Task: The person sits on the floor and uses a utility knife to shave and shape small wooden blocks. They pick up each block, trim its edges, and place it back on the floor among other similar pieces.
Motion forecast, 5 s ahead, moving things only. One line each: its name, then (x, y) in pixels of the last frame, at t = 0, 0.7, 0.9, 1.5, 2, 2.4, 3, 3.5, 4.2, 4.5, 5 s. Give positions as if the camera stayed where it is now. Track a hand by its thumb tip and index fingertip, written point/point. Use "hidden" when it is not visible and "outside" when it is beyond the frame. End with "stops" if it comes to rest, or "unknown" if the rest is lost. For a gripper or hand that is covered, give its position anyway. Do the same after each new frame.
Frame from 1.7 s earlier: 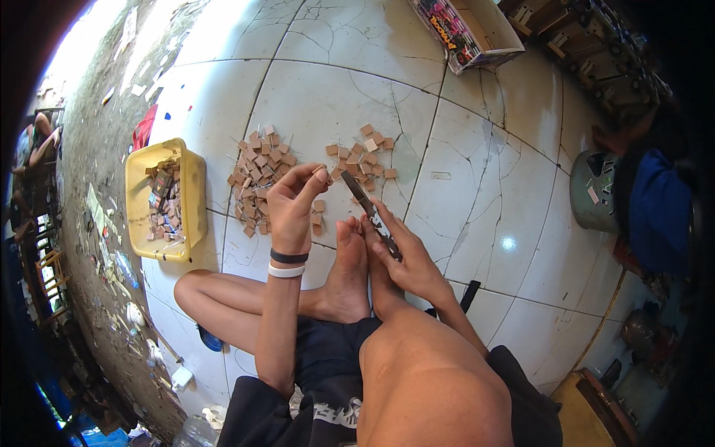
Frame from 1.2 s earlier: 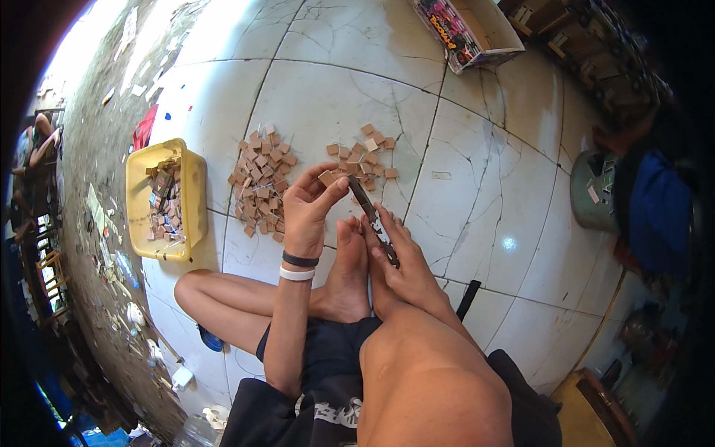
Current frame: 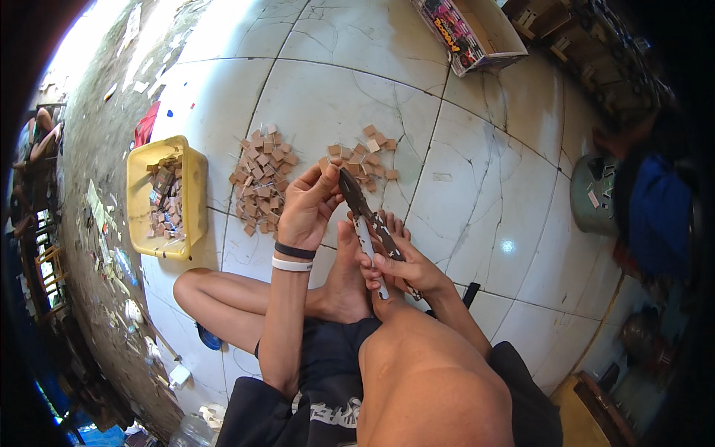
metal pincers with chipped white handles: (369, 227) (374, 230) (374, 230) (374, 231) (409, 210) (417, 209) (383, 212) (372, 221) (372, 220) (366, 227) (360, 228)
small square wooden block: (328, 164) (340, 174) (341, 173) (344, 177) (353, 170) hidden hidden hidden hidden hidden hidden
small square wooden block: hidden hidden hidden hidden hidden hidden (297, 184) (333, 182) (335, 179) (330, 173) (321, 173)
left hand: (323, 170)/(336, 161) (336, 177)/(342, 171) (340, 179)/(345, 172) (345, 182)/(349, 172) (356, 177)/(354, 166) (299, 190)/(292, 178) (298, 189)/(294, 179) (335, 187)/(336, 174) (338, 184)/(338, 168) (335, 176)/(336, 164) (324, 175)/(322, 161)
right hand: (378, 260)/(356, 249) (373, 253)/(362, 229) (373, 255)/(364, 227) (366, 264)/(353, 257) (394, 230)/(403, 217) (401, 224)/(406, 217) (381, 244)/(388, 215) (370, 256)/(375, 217) (366, 254)/(371, 220) (360, 254)/(352, 240) (354, 256)/(346, 235)

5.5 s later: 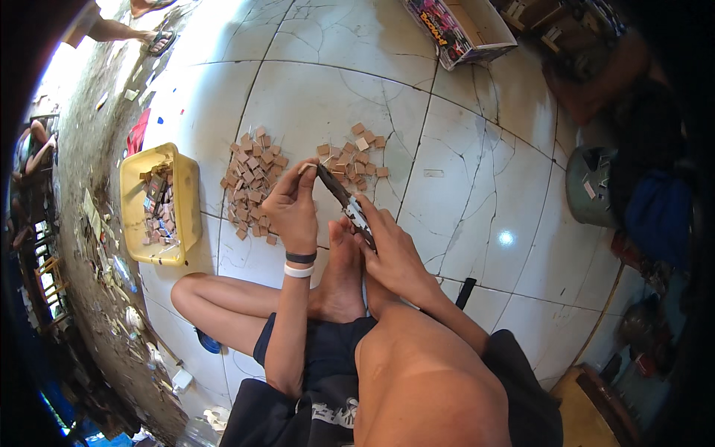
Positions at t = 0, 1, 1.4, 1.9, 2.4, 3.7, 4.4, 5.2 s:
metal pincers with chipped white handles: (354, 212) (362, 220) (359, 224) (361, 229) (364, 227) (368, 229) (420, 206) (377, 210)
small square wooden block: (308, 168) (310, 179) (301, 186) (313, 170) (321, 174) (326, 179) hidden hidden
left hand: (310, 169)/(307, 157) (303, 181)/(311, 175) (316, 179)/(319, 167) (309, 173)/(322, 165) (323, 178)/(328, 173) (331, 188)/(334, 177) (320, 182)/(315, 170) (296, 187)/(291, 178)
right hand: (361, 239)/(364, 194) (365, 251)/(367, 204) (362, 253)/(363, 208) (366, 258)/(352, 234) (364, 249)/(358, 223) (363, 258)/(358, 239) (404, 220)/(414, 204) (372, 239)/(380, 214)

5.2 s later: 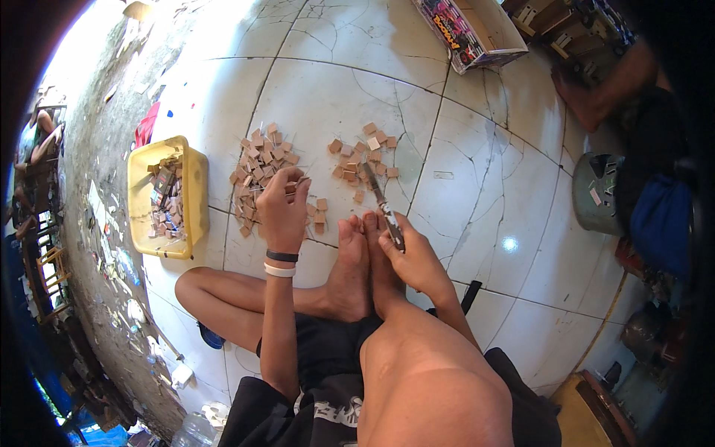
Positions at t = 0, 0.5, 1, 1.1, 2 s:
metal pincers with chipped white handles: (387, 210) (373, 216) (373, 214) (373, 212) (376, 206)
small square wooden block: (299, 181) (334, 177) (338, 177) (338, 175) (306, 160)
left hand: (307, 185)/(302, 175) (334, 181)/(333, 170) (339, 181)/(340, 168) (337, 179)/(339, 167) (302, 161)/(310, 158)
right hand: (381, 239)/(389, 214) (368, 248)/(375, 212) (370, 247)/(379, 211) (368, 248)/(374, 215) (375, 232)/(383, 196)

